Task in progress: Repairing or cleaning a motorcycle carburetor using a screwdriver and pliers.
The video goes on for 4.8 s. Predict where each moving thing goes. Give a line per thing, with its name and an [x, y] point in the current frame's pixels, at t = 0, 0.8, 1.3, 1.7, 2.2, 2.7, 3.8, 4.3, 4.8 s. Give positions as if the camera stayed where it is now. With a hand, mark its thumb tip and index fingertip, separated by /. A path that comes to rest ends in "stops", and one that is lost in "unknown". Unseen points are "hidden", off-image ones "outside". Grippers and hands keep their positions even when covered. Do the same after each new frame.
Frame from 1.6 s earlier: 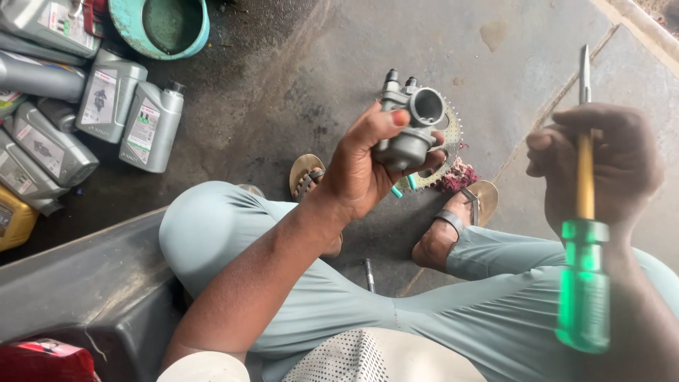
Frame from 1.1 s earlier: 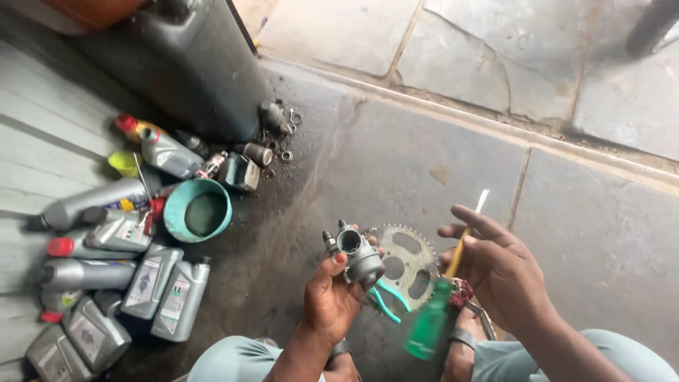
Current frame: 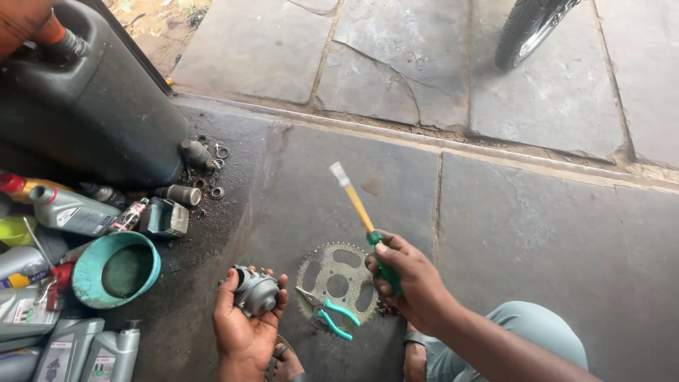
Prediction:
grey metal carburetor: [256, 292] [207, 296] [188, 287] [218, 265] [218, 260] [229, 255] [230, 262] [242, 266] [226, 271]
green-handled screwdriver with yellow shaft: [368, 225] [291, 329] [329, 342] [306, 315] [308, 315] [311, 310] [309, 319] [324, 338] [328, 314]
left hand: [229, 272]/[253, 271] [183, 283]/[207, 278] [190, 278]/[200, 272] [186, 260]/[222, 245] [187, 260]/[217, 238] [206, 255]/[219, 236] [201, 265]/[219, 240] [218, 274]/[232, 249] [195, 275]/[221, 247]
right hand: [371, 252]/[363, 242] [328, 350]/[316, 332] [323, 352]/[302, 327] [336, 338]/[323, 310] [336, 341]/[324, 313] [341, 337]/[329, 309] [338, 337]/[325, 314] [354, 347]/[343, 347] [361, 319]/[350, 312]

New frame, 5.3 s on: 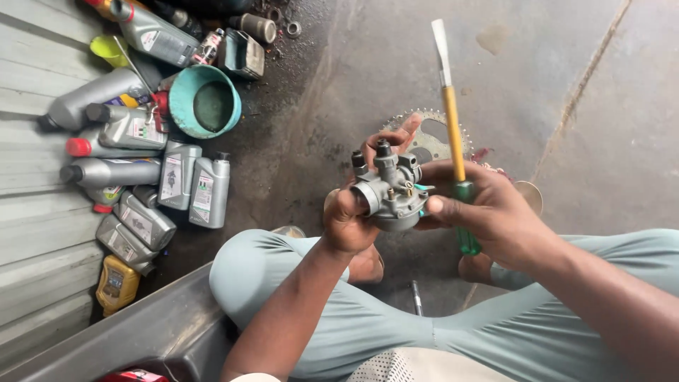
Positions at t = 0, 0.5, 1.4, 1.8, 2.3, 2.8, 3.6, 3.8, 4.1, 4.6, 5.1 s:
grey metal carburetor: [392, 191] [403, 166] [400, 169] [400, 170] [401, 170] [407, 166] [276, 124] [275, 126] [270, 128] [266, 129] [264, 131]
green-handled screwdriver with yellow shaft: [456, 149] [480, 125] [481, 130] [477, 131] [476, 132] [485, 127] [450, 119] [440, 126] [438, 151] [443, 155] [434, 154]
left hand: [336, 196]/[401, 137] [357, 161]/[385, 129] [391, 182]/[388, 131] [388, 184]/[389, 130] [389, 185]/[390, 131] [421, 199]/[394, 129] [318, 121]/[241, 109] [325, 123]/[236, 110] [325, 126]/[230, 115] [317, 121]/[222, 114] [320, 124]/[220, 119]
right hand: [434, 200]/[422, 173] [438, 182]/[437, 158] [436, 182]/[438, 164] [436, 183]/[438, 165] [436, 185]/[438, 167] [445, 177]/[444, 158] [488, 194]/[479, 163] [495, 192]/[493, 167] [502, 186]/[522, 166] [522, 192]/[549, 164] [513, 188]/[538, 161]

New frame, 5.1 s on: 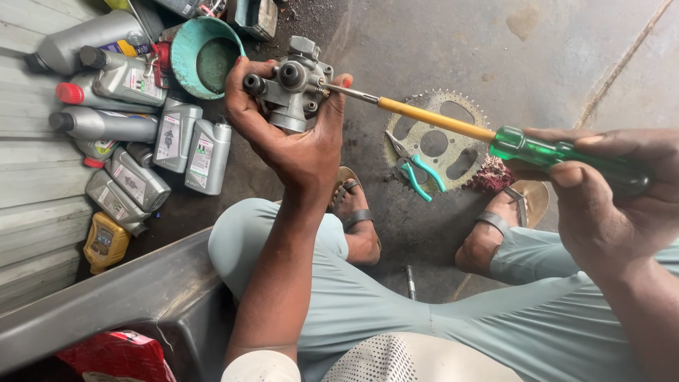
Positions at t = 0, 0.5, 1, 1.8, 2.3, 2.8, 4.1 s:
grey metal carburetor: [293, 88] [296, 89] [317, 95] [315, 96] [309, 92] [312, 92] [320, 90]
green-handled screwdriver with yellow shaft: [474, 132] [471, 127] [485, 127] stops
left hand: [351, 89]/[249, 67] [344, 86]/[257, 72] [352, 90]/[295, 74] [348, 88]/[292, 72] [343, 84]/[281, 69] [345, 86]/[284, 69] [347, 90]/[294, 59]
right hand: [560, 173]/[588, 146] [561, 158]/[574, 145] [585, 146]/[582, 131] [599, 137]/[585, 138] [566, 155]/[581, 140] [565, 151]/[588, 135] [564, 139]/[581, 133]

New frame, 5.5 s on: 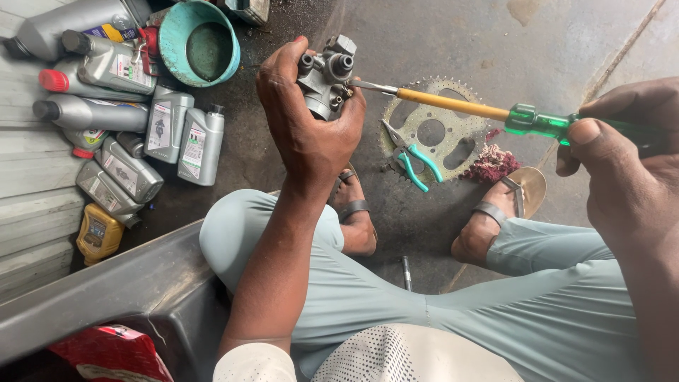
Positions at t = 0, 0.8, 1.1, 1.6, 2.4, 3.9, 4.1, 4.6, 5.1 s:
grey metal carburetor: [327, 77] [315, 70] [314, 72] [313, 70] [315, 78] [312, 83] [311, 86] [312, 89] [329, 94]
green-handled screwdriver with yellow shaft: [494, 112] [470, 112] [476, 106] [474, 105] [476, 110] [484, 110] [485, 110] [482, 121] [506, 118]
left hand: [350, 82]/[302, 43] [344, 73]/[292, 34] [344, 74]/[289, 35] [342, 74]/[287, 37] [342, 80]/[289, 46] [342, 90]/[276, 56] [341, 91]/[276, 49] [344, 91]/[276, 52] [358, 105]/[300, 56]
right hand: [577, 127]/[595, 125] [550, 130]/[567, 125] [559, 116]/[573, 112] [557, 117]/[572, 117] [560, 119]/[580, 121] [563, 126]/[596, 110] [564, 127]/[593, 114] [564, 159]/[589, 138] [655, 133]/outside

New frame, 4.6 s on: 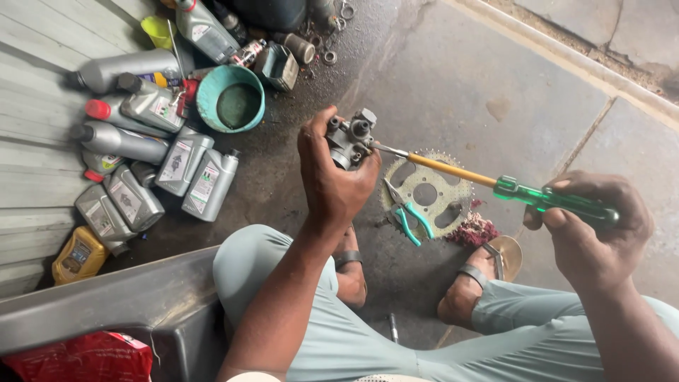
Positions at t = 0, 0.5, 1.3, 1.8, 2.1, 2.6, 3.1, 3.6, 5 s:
grey metal carburetor: [351, 140] [365, 146] stops
green-handled screwdriver with yellow shaft: [485, 180] [502, 180] [495, 184] [495, 177] stops
left hand: [374, 146]/[331, 108] [383, 158]/[350, 114] stops
right hand: [552, 213]/[567, 199] [614, 197]/[629, 177] [595, 197]/[616, 175] [590, 204]/[623, 178] [599, 203]/[612, 189] [578, 202]/[626, 172] [568, 206]/[618, 177] [569, 200]/[622, 177] [565, 198]/[608, 165]

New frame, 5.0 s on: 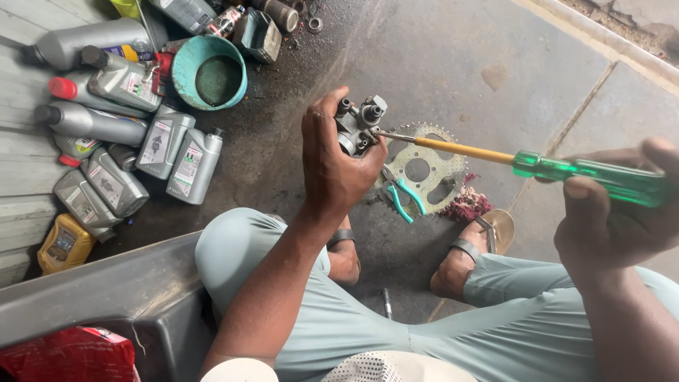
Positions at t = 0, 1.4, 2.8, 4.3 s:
grey metal carburetor: [360, 125] [370, 134] [375, 129] [386, 136]
green-handled screwdriver with yellow shaft: [503, 158] [522, 164] [545, 167] [571, 179]
left hand: [378, 135]/[341, 88] [391, 143]/[354, 101] [393, 150]/[360, 88] [410, 161]/[376, 103]
right hand: [573, 178]/[622, 143] [576, 174]/[585, 166] [619, 190]/[610, 169] [652, 196]/[629, 193]

